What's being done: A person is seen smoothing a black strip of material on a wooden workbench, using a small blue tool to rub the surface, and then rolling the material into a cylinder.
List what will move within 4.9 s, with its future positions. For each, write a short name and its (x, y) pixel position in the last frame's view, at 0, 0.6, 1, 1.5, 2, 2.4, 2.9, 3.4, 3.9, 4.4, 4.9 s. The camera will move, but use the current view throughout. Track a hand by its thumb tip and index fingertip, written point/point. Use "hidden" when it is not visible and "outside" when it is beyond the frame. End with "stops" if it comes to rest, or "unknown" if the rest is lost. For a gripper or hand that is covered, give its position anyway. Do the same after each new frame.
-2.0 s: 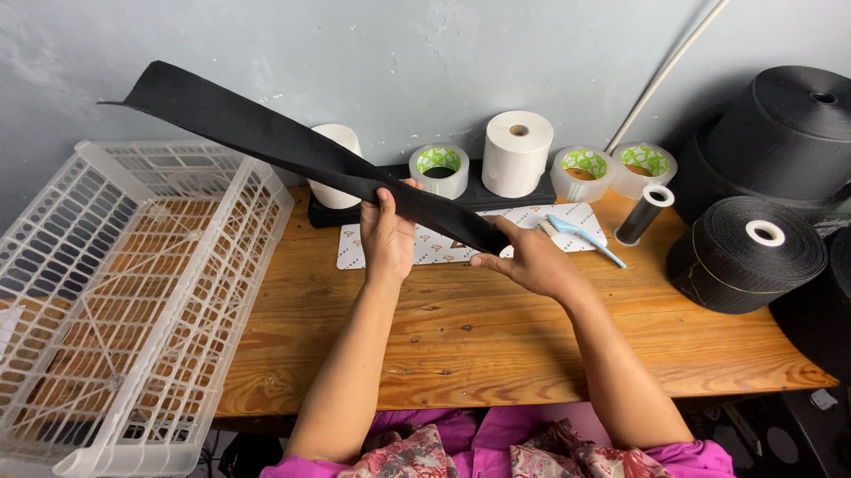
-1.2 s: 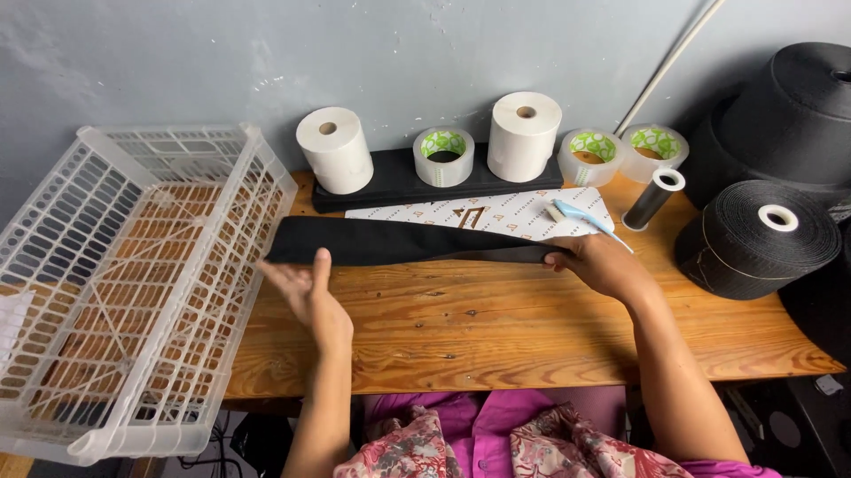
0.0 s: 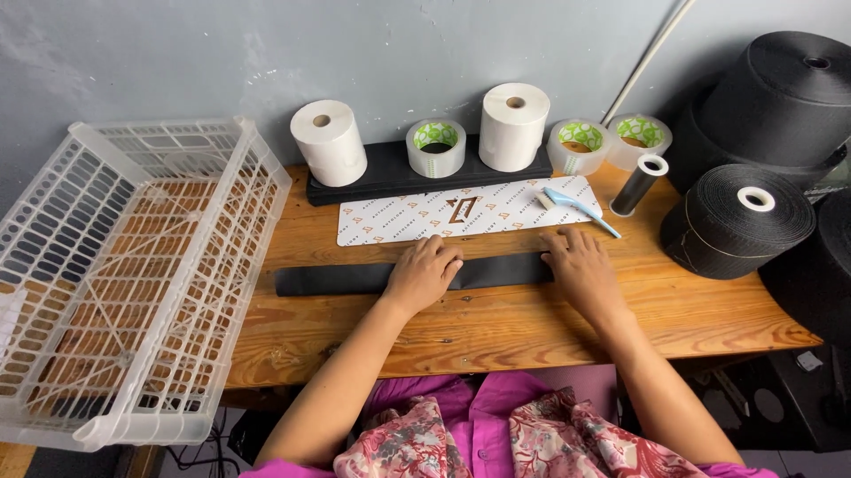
black material strip: (425, 276) (424, 273) (427, 272) (436, 267) (444, 267) (443, 269) (442, 268) stops
left hand: (460, 266)/(456, 261) (454, 260)/(452, 258) (457, 260)/(451, 259) (462, 261)/(466, 253) (424, 300)/(414, 259) (355, 293)/(334, 259) (468, 308)/(450, 264) (461, 304)/(450, 267) (460, 304)/(448, 265) (454, 310)/(447, 266) (459, 305)/(447, 265)
right hand: (535, 263)/(540, 245) (476, 318)/(486, 262) (521, 284)/(572, 231) (464, 314)/(479, 262) (468, 313)/(485, 262) (466, 314)/(483, 263) (470, 305)/(481, 262) (471, 319)/(478, 268) (542, 296)/(561, 255) (445, 328)/(451, 272) (479, 300)/(500, 247)

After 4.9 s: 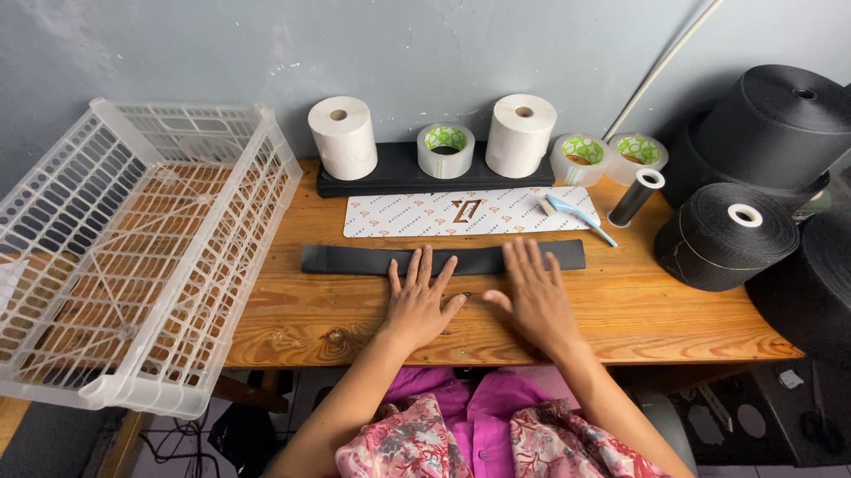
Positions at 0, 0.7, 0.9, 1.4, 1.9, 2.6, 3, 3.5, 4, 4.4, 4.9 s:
black material strip: (444, 259) (445, 256) (444, 254) (445, 258) (451, 281) (457, 281) (457, 281) (455, 278) (455, 278) (454, 263) (454, 262)
left hand: (464, 298)/(453, 260) (376, 267)/(365, 239) (372, 273)/(365, 245) (363, 270)/(364, 264) (407, 312)/(430, 275) (450, 315)/(451, 282) (447, 314)/(451, 280) (450, 315)/(448, 279) (448, 312)/(446, 276) (454, 297)/(447, 262) (447, 295)/(438, 260)
right hand: (482, 295)/(505, 246) (508, 265)/(507, 245) (518, 273)/(515, 231) (520, 275)/(520, 233) (524, 283)/(522, 289) (474, 325)/(484, 274) (530, 301)/(550, 262) (435, 329)/(450, 271) (520, 293)/(543, 255) (461, 284)/(483, 237) (450, 294)/(464, 248)

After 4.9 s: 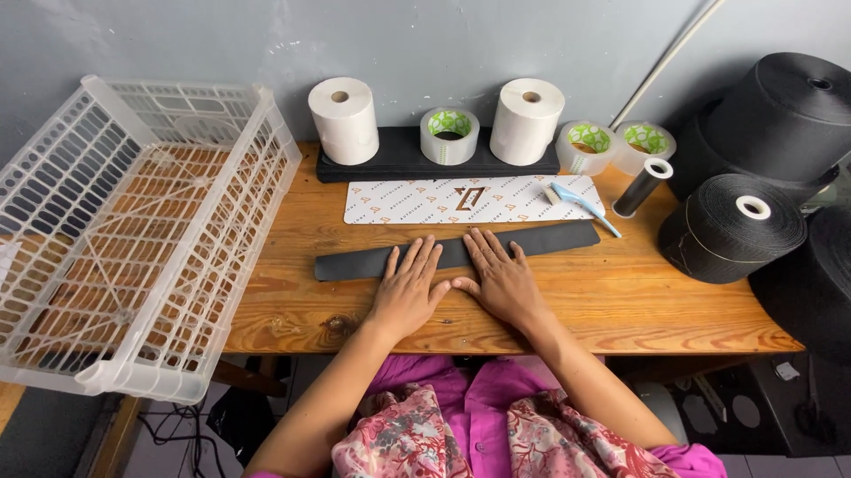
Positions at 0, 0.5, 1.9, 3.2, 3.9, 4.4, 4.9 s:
black material strip: (456, 251) (451, 252) (456, 251) (456, 249) (459, 252) (458, 260) (459, 275)
left hand: (449, 284)/(440, 249) (389, 279)/(354, 248) (447, 281)/(435, 247) (404, 278)/(387, 241) (358, 251)/(356, 239) (427, 273)/(419, 235) (431, 291)/(424, 252)
right hand: (451, 283)/(466, 237) (449, 285)/(462, 238) (502, 274)/(522, 235) (525, 263)/(558, 230) (562, 237)/(562, 230) (553, 253)/(560, 223) (430, 309)/(433, 269)

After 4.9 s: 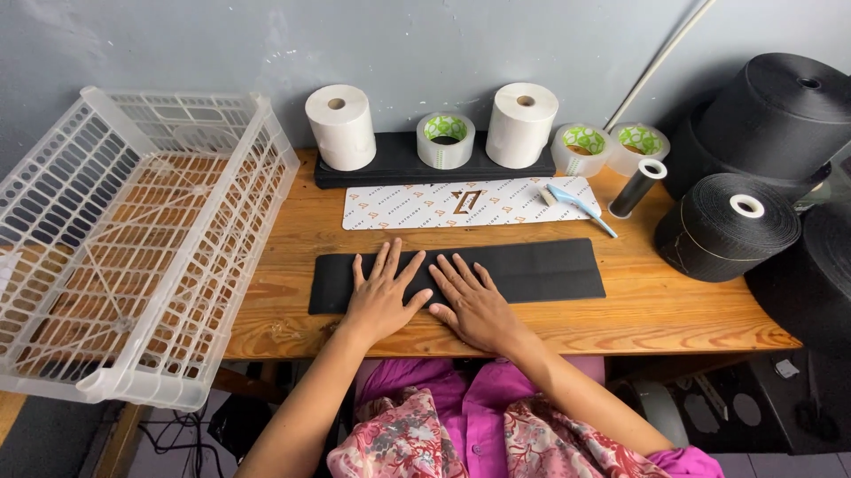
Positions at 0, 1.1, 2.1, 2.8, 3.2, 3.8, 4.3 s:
left hand: (430, 291)/(423, 253) (429, 282)/(420, 246) (332, 270)/(316, 244) (332, 258)/(330, 249) (330, 263)/(325, 233) (335, 265)/(345, 249) (341, 274)/(345, 247)
right hand: (429, 310)/(431, 269) (484, 284)/(501, 239) (452, 291)/(461, 252) stops

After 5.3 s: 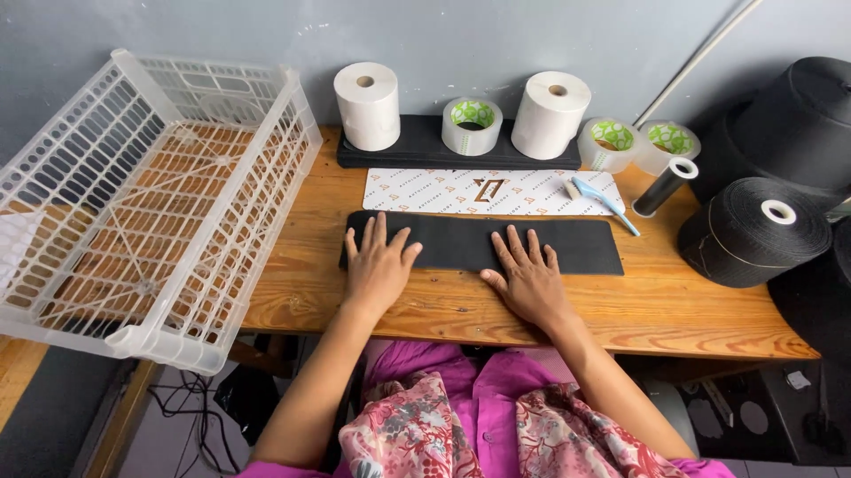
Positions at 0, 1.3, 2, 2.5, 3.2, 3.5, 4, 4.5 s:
small blue brush: (601, 202) (540, 197) (430, 265) (435, 245) (417, 277) (433, 238) (424, 253) (426, 264)
left hand: (420, 248)/(406, 233) (395, 240)/(426, 243) (395, 236)/(420, 241) stops
right hand: (481, 274)/(494, 235) (542, 204)/(532, 189) (437, 268)/(417, 255) (444, 248)/(430, 236) (422, 280)/(410, 270) (443, 240)/(429, 232) (423, 252)/(415, 250) (423, 258)/(418, 257)

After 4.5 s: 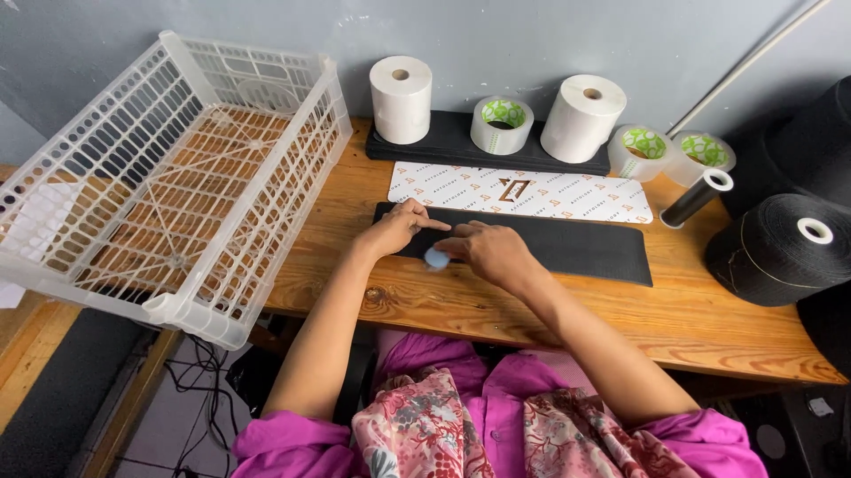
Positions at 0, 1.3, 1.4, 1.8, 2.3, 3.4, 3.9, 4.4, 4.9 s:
black material strip: (511, 242) (512, 242) (513, 242) (510, 243) (510, 251) (515, 258) (513, 245) (515, 240) (504, 241)
small blue brush: (452, 256) (455, 247) (444, 242) (467, 233) (427, 243) (414, 284) (675, 221) (695, 246) (695, 246)
left hand: (417, 227)/(443, 231) (417, 226)/(443, 231) (417, 227)/(436, 231) (416, 226)/(434, 226) (414, 191)/(436, 199) (426, 214)/(435, 202) (438, 251)/(444, 223) (452, 246)/(453, 222) (450, 248)/(456, 222)
right hand: (450, 251)/(443, 250) (452, 244)/(446, 244) (440, 238)/(434, 238) (470, 231)/(463, 224) (426, 247)/(419, 236) (408, 279)/(401, 275) (681, 230)/(685, 217) (446, 266)/(454, 233) (523, 261)/(535, 231)

